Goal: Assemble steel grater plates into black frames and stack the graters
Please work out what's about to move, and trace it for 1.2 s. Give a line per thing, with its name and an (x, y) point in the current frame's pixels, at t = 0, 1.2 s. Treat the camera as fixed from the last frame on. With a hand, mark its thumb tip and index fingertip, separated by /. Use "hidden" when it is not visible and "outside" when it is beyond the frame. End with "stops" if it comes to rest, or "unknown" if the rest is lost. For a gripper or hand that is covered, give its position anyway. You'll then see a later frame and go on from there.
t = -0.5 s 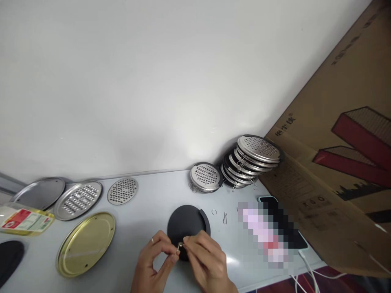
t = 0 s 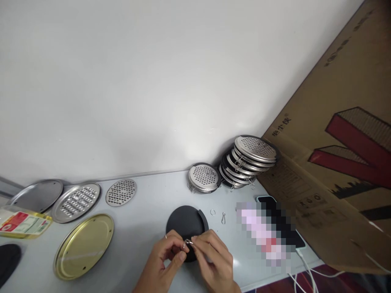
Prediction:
black round frame: (186, 229) (190, 237)
metal clip with ring: (187, 243) (224, 217)
left hand: (186, 250)/(186, 254) (202, 218)/(204, 207)
right hand: (197, 244)/(189, 240) (227, 221)/(228, 218)

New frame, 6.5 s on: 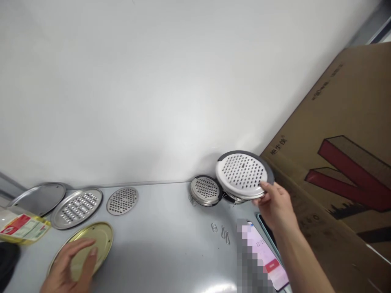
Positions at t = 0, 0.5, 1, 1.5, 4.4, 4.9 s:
black round frame: (258, 159) (193, 213) (195, 271) (196, 269) (186, 224) (186, 223)
perforated steel grater plate: (243, 174) (176, 237) (173, 264) (171, 261) hidden hidden
right hand: (257, 181)/(259, 187) (198, 251)/(190, 233) (186, 239)/(183, 243) (190, 235)/(185, 231) (209, 243)/(190, 252) (208, 241)/(193, 241)

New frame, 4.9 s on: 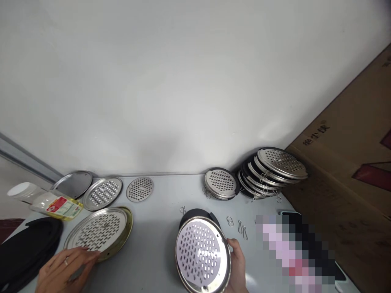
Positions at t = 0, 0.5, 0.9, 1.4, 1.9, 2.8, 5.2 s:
black round frame: (199, 214) (200, 214) (196, 213) (202, 211) (204, 215) (202, 214) (201, 232)
perforated steel grater plate: hidden (93, 209) (101, 191) stops
white perforated disc: (200, 255) (200, 255) (203, 251) (197, 244) (197, 252) (147, 220) (141, 186)
round steel tray: (203, 257) (203, 257) (208, 255) (202, 250) (205, 258) (201, 254) (109, 238)
right hand: (223, 234)/(207, 233) (226, 234)/(211, 227) (229, 235)/(212, 229) (220, 232)/(208, 222) (218, 237)/(210, 225) (220, 232)/(213, 227) (214, 257)/(213, 242)

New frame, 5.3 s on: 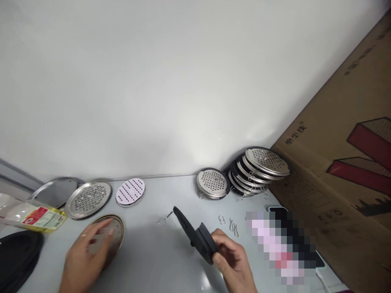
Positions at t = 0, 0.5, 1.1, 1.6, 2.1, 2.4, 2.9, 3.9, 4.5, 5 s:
black round frame: (195, 235) (192, 257) (193, 254) (200, 286) outside (203, 292) (210, 281) (213, 288) (211, 289) (192, 259)
metal clip with ring: (164, 220) (172, 233) (184, 245) (199, 279) (201, 290) (203, 284) outside outside (188, 266) (175, 245)
left hand: (110, 231)/(109, 222) (169, 235)/(176, 227) (181, 247)/(180, 258) (197, 279)/(190, 284) (191, 286)/outside (192, 285)/outside outside outside unknown
right hand: (213, 254)/(204, 246) (216, 251)/(208, 243) (196, 259)/(196, 268) (198, 241)/(194, 261) (205, 242)/(211, 269) (212, 259)/(216, 275) (218, 275)/(222, 288) (225, 271)/(224, 284) (216, 264)/(222, 274) (187, 218)/(188, 222)

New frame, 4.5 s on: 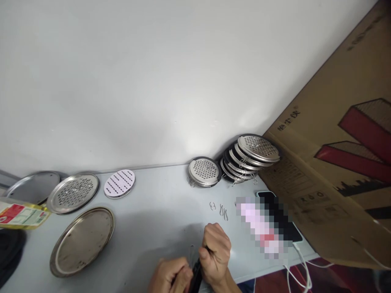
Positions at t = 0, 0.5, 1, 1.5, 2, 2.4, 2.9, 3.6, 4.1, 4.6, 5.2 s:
black round frame: (196, 277) (181, 246) (181, 232) stops
metal clip with ring: (177, 254) (163, 235) (172, 242) (178, 238) (179, 240) (180, 239) (180, 240) (180, 242) (176, 241) (175, 240) (172, 251)
right hand: (202, 252)/(209, 259) (177, 208)/(178, 212) (173, 236)/(176, 240) (182, 234)/(184, 239) (183, 234)/(183, 239) (184, 236)/(185, 240) (185, 238)/(184, 243) (186, 239)/(184, 244) (181, 244)/(178, 248) (182, 243)/(179, 250) (180, 263)/(170, 261)

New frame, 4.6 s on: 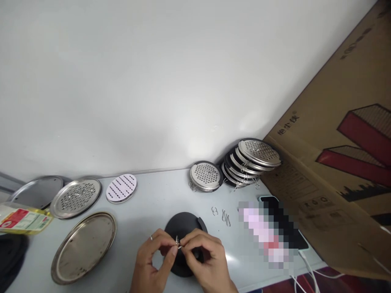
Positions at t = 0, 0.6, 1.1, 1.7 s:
metal clip with ring: (178, 244) (176, 255) (172, 246) (187, 233)
left hand: (174, 246)/(176, 254) (172, 251)/(170, 264) (177, 262)/(171, 274) (183, 236)/(186, 241)
right hand: (185, 247)/(183, 255) (183, 268)/(174, 266) (181, 255)/(169, 252) (188, 234)/(187, 237)

